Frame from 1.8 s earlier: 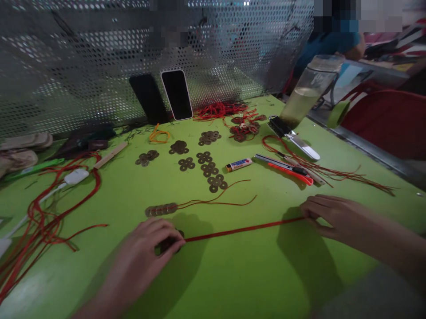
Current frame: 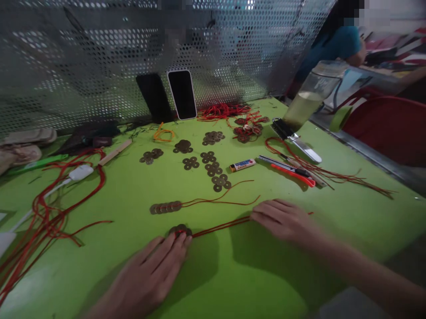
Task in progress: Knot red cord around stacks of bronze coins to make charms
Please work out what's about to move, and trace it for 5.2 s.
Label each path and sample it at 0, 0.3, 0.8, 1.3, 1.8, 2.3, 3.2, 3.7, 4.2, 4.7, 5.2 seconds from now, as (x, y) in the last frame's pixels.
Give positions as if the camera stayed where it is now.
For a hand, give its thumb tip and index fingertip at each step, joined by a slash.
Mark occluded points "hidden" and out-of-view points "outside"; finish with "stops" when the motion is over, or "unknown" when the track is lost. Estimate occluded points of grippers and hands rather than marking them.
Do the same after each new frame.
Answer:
bronze coin cluster charm with red cord: (180, 232) (174, 231) (169, 230) (170, 230) (166, 231) (177, 226) (178, 233) (180, 229) (180, 227) (179, 227) (183, 222)
red utility knife: (290, 171) (290, 171) (290, 171) (290, 171) (290, 171) (290, 171) (289, 160) (306, 190) (291, 192) (287, 196) (292, 190)
left hand: (161, 260)/(192, 247) (149, 257)/(185, 248) (144, 257)/(174, 247) (146, 259)/(174, 246) (143, 260)/(171, 246) (192, 240)/(202, 220) (275, 171)/(275, 186) (270, 166)/(268, 185) (273, 163)/(269, 185) (277, 164)/(265, 189) (294, 168)/(295, 196)
right hand: (262, 216)/(251, 216) (303, 210)/(289, 207) (297, 205)/(286, 204) (290, 212)/(280, 211) (284, 208)/(278, 209) (280, 202)/(275, 204) (301, 168)/(296, 164) (312, 186)/(302, 198) (284, 177)/(272, 183) (277, 174)/(261, 182) (282, 161)/(278, 189)

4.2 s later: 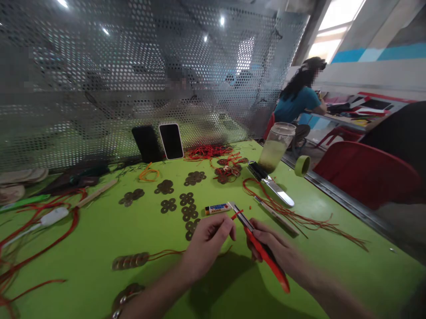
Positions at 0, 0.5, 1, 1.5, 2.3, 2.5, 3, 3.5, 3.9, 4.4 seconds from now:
bronze coin cluster charm with red cord: (128, 298) (125, 298) (125, 295) (126, 291) (166, 271) (167, 273) (171, 275) (225, 218) (220, 225) (131, 288)
red utility knife: (260, 246) (250, 254) (251, 249) (248, 244) (242, 262) (245, 263) (253, 257) (247, 240) (254, 236) (253, 236)
left hand: (234, 219)/(234, 240) (235, 221)/(227, 246) (243, 229)/(248, 259) (238, 226)/(241, 228) (245, 256)/(237, 260) (246, 252)/(240, 257) (238, 243)/(234, 251) (222, 207)/(221, 214) (238, 222)/(233, 221) (229, 212)/(227, 220)
right hand: (251, 230)/(245, 234) (239, 230)/(230, 235) (237, 219)/(242, 246) (239, 222)/(243, 252) (235, 256)/(253, 274) (235, 252)/(247, 274) (253, 232)/(257, 262) (247, 217)/(234, 213) (239, 221)/(237, 221) (229, 228)/(233, 223)

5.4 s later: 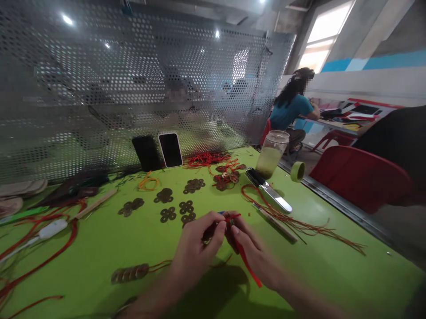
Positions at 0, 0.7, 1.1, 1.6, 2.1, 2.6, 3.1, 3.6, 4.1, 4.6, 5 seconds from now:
bronze coin cluster charm with red cord: (128, 303) (225, 234) (220, 262) (226, 264) (231, 273) outside outside outside outside outside outside
red utility knife: (243, 252) (243, 247) (239, 253) (242, 265) (247, 262) (219, 295) (252, 266) (251, 273) (249, 235) (248, 217) (264, 231)
left hand: (224, 223)/(228, 232) (225, 221)/(230, 218) (242, 245)/(238, 250) (250, 257)/(234, 259) (245, 251)/(232, 260) (210, 281)/(201, 288) (181, 273)/(180, 281) (206, 275)/(214, 262) (199, 297)/(215, 279) (209, 287)/(220, 271) (222, 314)/(226, 276)
right hand: (232, 227)/(220, 217) (234, 231)/(234, 256) (235, 251)/(239, 272) (248, 261)/(242, 281) (268, 248)/(243, 286) (212, 269)/(221, 312) (214, 281)/(220, 264) (210, 270)/(211, 275) (220, 148)/(220, 145) (242, 214)/(242, 209) (242, 286)/(256, 303)

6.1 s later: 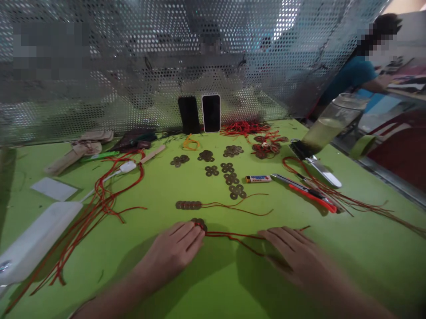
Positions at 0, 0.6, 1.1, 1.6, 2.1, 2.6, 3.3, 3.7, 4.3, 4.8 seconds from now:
bronze coin cluster charm with red cord: (198, 227) (200, 231) (198, 231) (196, 229) (196, 226) (193, 226) (195, 232) (198, 224) (211, 219) (210, 225)
left hand: (190, 237)/(204, 236) (201, 234)/(204, 236) (204, 234)/(203, 235) (204, 231)/(202, 233) (203, 229)/(202, 232) (200, 230)/(199, 223) (206, 236)/(207, 232) (206, 223)/(205, 216) (205, 220)/(210, 215) (208, 214)/(212, 220)
right hand: (272, 250)/(262, 236) (293, 241)/(285, 242) (314, 236)/(309, 240) (322, 235)/(317, 239) (337, 229)/(322, 225) (317, 234)/(310, 235) (210, 239)/(209, 233) (210, 227)/(210, 231) (220, 219)/(220, 224) (221, 227)/(217, 231)

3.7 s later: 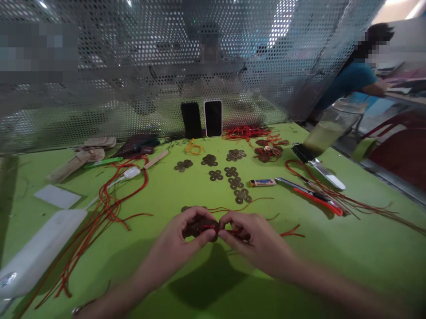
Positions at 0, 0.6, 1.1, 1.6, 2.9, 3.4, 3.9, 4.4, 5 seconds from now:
bronze coin cluster charm with red cord: (207, 229) (219, 224) (218, 230) (216, 233) (211, 232) (201, 232) (185, 244) (184, 239) (179, 239)
left hand: (215, 229)/(213, 222) (214, 225)/(217, 220) (216, 220)/(220, 226) (219, 224)/(220, 225) (223, 233)/(221, 231) (216, 237)/(212, 234) (200, 246)/(197, 246) (200, 245)/(197, 244) (197, 242)/(192, 242)
right hand: (219, 233)/(219, 237) (229, 224)/(229, 230) (230, 233)/(226, 236) (231, 235)/(225, 239) (225, 233)/(221, 235) (241, 229)/(240, 234) (300, 232)/(298, 234) (312, 224)/(310, 227) (305, 219)/(304, 225)

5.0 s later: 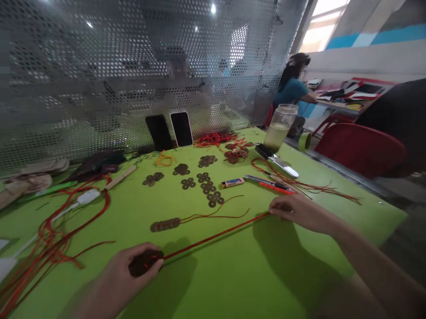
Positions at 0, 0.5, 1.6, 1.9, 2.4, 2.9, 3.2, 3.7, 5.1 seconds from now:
bronze coin cluster charm with red cord: (146, 262) (156, 246) (166, 227) (167, 227) (169, 226) (171, 225) (170, 225) (170, 221) (176, 223)
red utility knife: (270, 185) (270, 185) (260, 205) (261, 206) (261, 202) (264, 203) (264, 206) (265, 204) (284, 187)
left hand: (168, 260)/(165, 262) (217, 227)/(217, 212) (243, 183)/(244, 193) (245, 184)/(246, 194) (249, 187)/(251, 196) (251, 191)/(250, 199) (250, 191)/(252, 178) (257, 196)/(257, 196) (252, 192)/(252, 193)
right hand: (270, 209)/(271, 215) (258, 199)/(257, 205) (247, 184)/(241, 196) (249, 184)/(239, 191) (249, 184)/(236, 194) (251, 184)/(248, 205) (256, 190)/(257, 211) (258, 190)/(264, 215) (259, 192)/(258, 186)

